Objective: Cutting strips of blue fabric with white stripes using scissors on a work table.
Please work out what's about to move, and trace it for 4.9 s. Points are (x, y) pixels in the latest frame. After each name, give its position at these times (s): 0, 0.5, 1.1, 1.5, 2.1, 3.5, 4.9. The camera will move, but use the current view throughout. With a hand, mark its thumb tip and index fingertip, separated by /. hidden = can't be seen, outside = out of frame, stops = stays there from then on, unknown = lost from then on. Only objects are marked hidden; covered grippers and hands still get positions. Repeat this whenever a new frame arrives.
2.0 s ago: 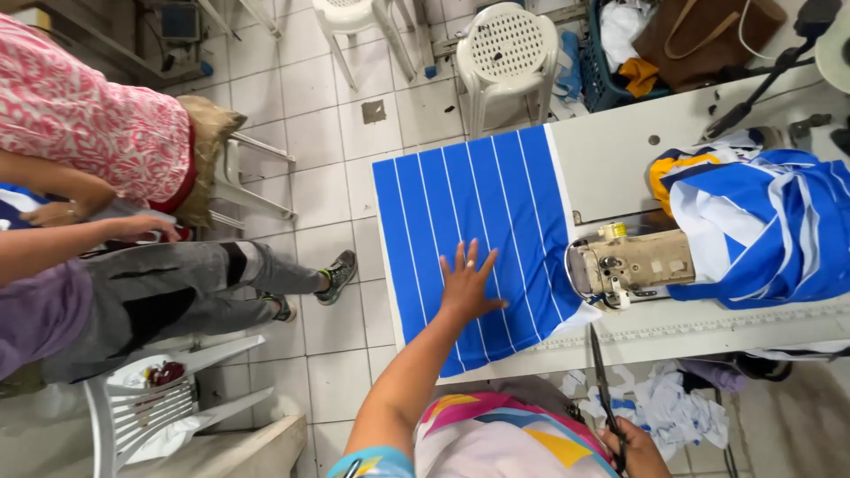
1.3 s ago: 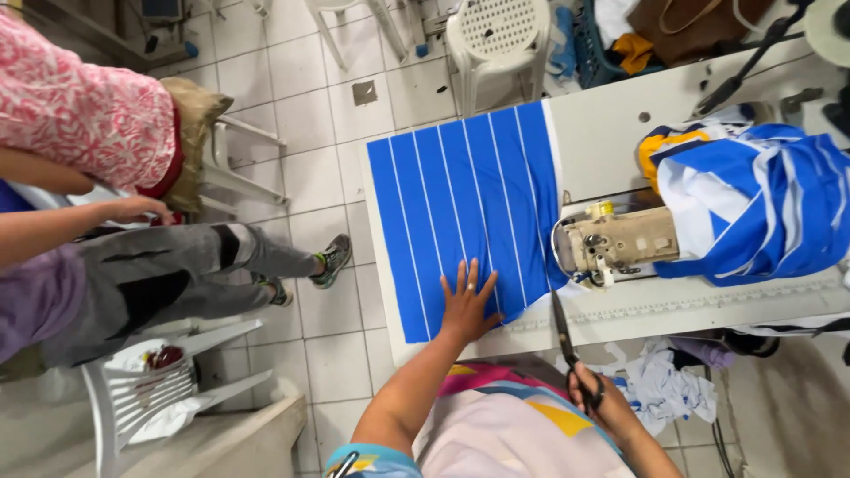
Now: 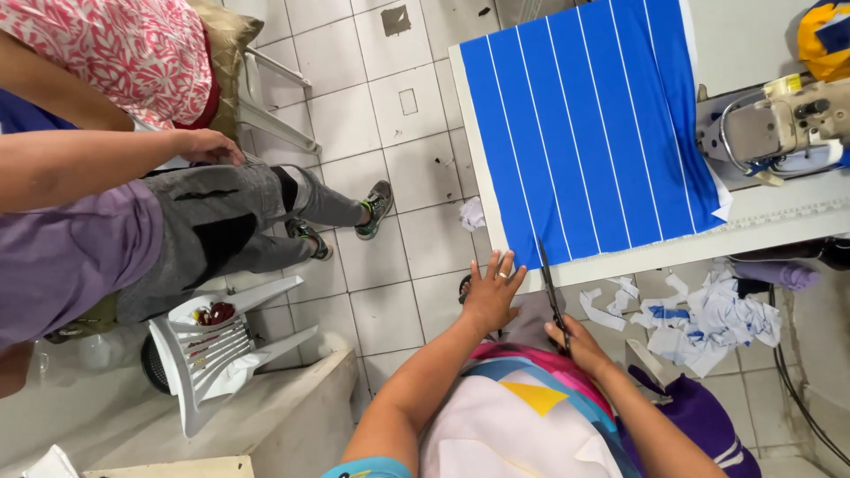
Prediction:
large black scissors: (551, 295) (550, 284) (547, 250) (533, 215) (519, 156) (591, 279) (566, 233)
left hand: (518, 312)/(524, 269) (516, 313)/(525, 269) (514, 307)/(524, 268) (512, 301)/(520, 270) (510, 291)/(518, 271) (520, 280)/(524, 246) (529, 301)/(543, 265)
right hand: (542, 325)/(549, 336) (528, 301)/(546, 316) (523, 270)/(549, 287) (517, 237)/(541, 255) (504, 173)/(524, 195) (600, 305)/(610, 317) (543, 257)/(565, 276)

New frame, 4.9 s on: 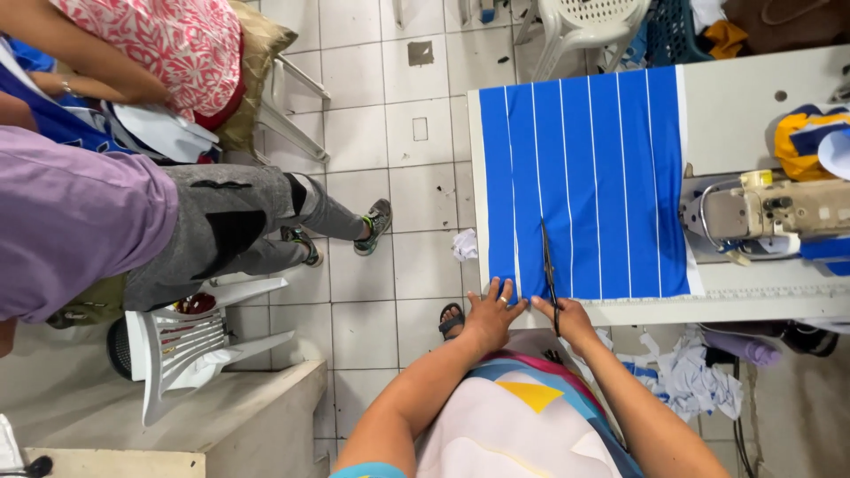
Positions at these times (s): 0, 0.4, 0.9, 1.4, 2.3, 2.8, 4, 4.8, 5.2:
large black scissors: (550, 276) (547, 244) (544, 208) (542, 184) (587, 305) (586, 340) (576, 276) (576, 213) (571, 184)
left hand: (506, 335)/(525, 302) (505, 331)/(522, 304) (503, 323)/(519, 303) (504, 320)/(520, 302) (522, 314)/(540, 286) (525, 326)/(554, 298) (523, 322)/(549, 303) stops
right hand: (526, 295)/(544, 316) (524, 258)/(542, 280) (526, 227)/(545, 245) (524, 200)/(543, 221) (588, 334)/(604, 347) (577, 361)/(570, 359) (555, 295)/(573, 316) (557, 233)/(574, 252) (552, 202)/(570, 221)

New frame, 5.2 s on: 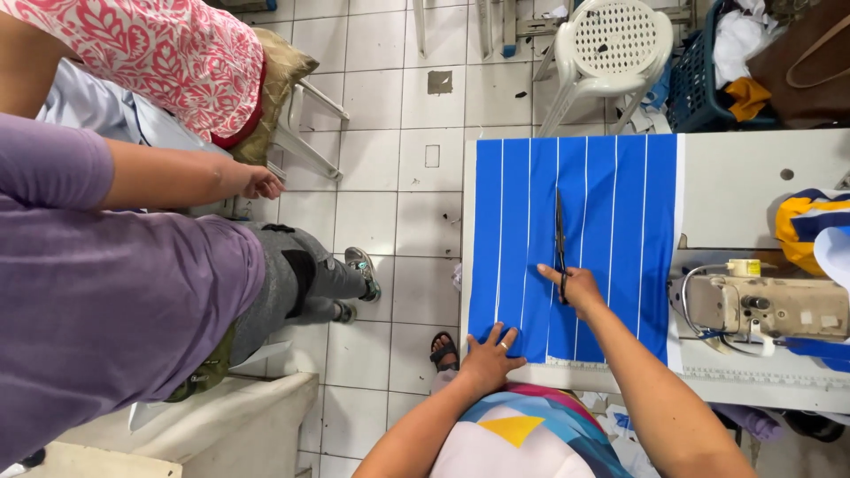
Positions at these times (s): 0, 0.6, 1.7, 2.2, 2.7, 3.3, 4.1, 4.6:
large black scissors: (560, 247) (563, 219) (580, 395) (584, 371) (588, 343) (590, 288) (593, 231) (594, 207)
left hand: (504, 378)/(522, 362) (515, 378)/(526, 359) (527, 381)/(556, 358) (527, 386)/(556, 358) (531, 387)/(558, 359) (532, 384)/(555, 360) (534, 371)/(554, 360) (536, 376)/(555, 358)
right hand: (539, 264)/(557, 284) (543, 234)/(559, 254) (558, 416)/(565, 434) (555, 396)/(571, 415) (561, 360)/(578, 383) (563, 305)/(579, 327) (570, 248)/(587, 268) (572, 224)/(591, 246)

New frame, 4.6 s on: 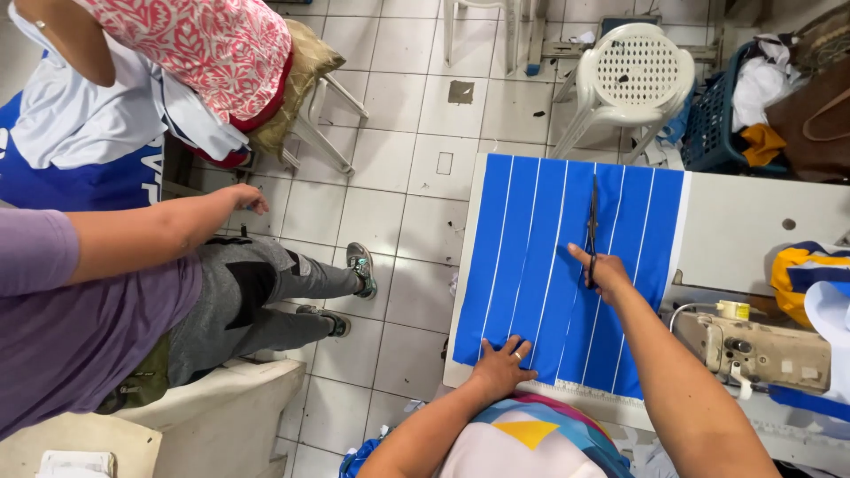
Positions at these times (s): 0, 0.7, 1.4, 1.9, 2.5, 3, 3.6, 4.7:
large black scissors: (591, 231) (598, 308) (627, 422) (616, 393) (534, 369) (504, 329) (505, 301) (514, 227)
blue fabric with white stripes: (568, 272) (569, 271) (590, 288) (589, 292) (589, 293) (584, 288) stops
left hand: (515, 390)/(537, 375) (529, 361)/(531, 315) (550, 417)/(542, 403) (546, 388)/(563, 346) (492, 384)/(505, 342) (464, 379)/(489, 345) (460, 362)/(488, 341) (458, 354)/(479, 340)
right hand: (568, 245)/(584, 269) (610, 346)/(617, 335) (644, 476)/(650, 456) (603, 422)/(606, 423) (533, 392)/(545, 412) (484, 349)/(493, 372) (481, 321)/(497, 342) (492, 241)/(507, 265)

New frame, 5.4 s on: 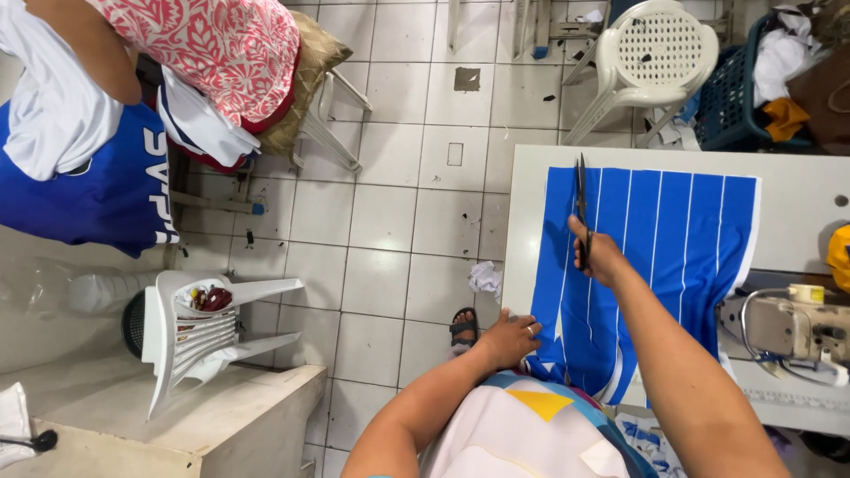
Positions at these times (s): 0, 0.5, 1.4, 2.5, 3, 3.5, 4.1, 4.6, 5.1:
large black scissors: (582, 215) (616, 391) (602, 322) (608, 258) (609, 232) (635, 235) (637, 399) (633, 362) (633, 335)
left hand: (519, 363)/(537, 342) (556, 373)/(575, 339) (546, 374)/(570, 347) (540, 368)/(566, 346) (536, 364)/(564, 343) (546, 368)/(567, 344) (569, 381)/(596, 355) stops
right hand: (568, 216)/(575, 246) (613, 418)/(625, 441) (586, 338)/(592, 362) (586, 276)/(603, 296) (585, 249)/(600, 269) (620, 246)/(627, 275) (635, 423)/(643, 449) (621, 383)/(628, 406) (613, 347)/(620, 373)

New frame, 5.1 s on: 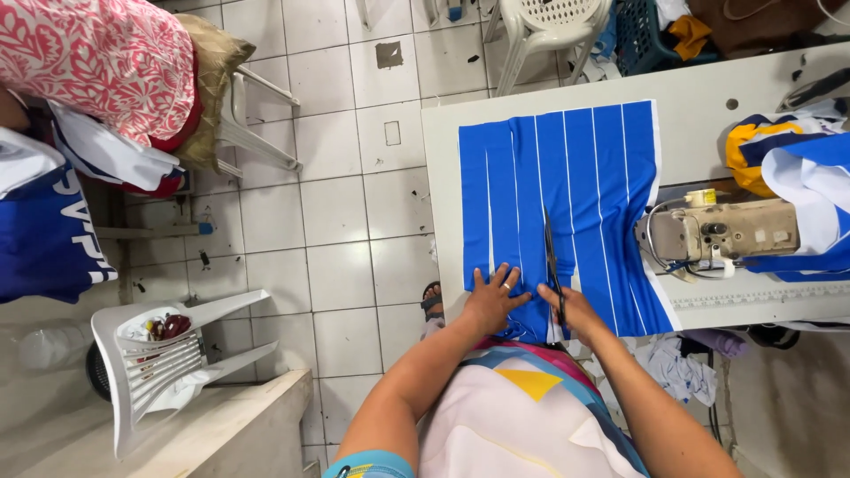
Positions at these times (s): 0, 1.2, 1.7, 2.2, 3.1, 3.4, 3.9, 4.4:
large black scissors: (552, 268) (541, 185) (539, 158) (596, 291) (580, 257) (578, 237) (581, 241) (579, 232)
left hand: (504, 326)/(528, 297) (497, 306)/(520, 294) (495, 303)/(519, 293) (528, 308)/(547, 276) (532, 324)/(552, 295) (523, 318)/(543, 296) (522, 315)/(553, 285) (522, 320)/(552, 285)
right hand: (535, 284)/(549, 306) (522, 201)/(540, 222) (518, 181)/(541, 194) (595, 321)/(598, 337) (569, 282)/(582, 295) (562, 259)/(579, 276) (567, 261)/(582, 274) (566, 251)/(579, 269)

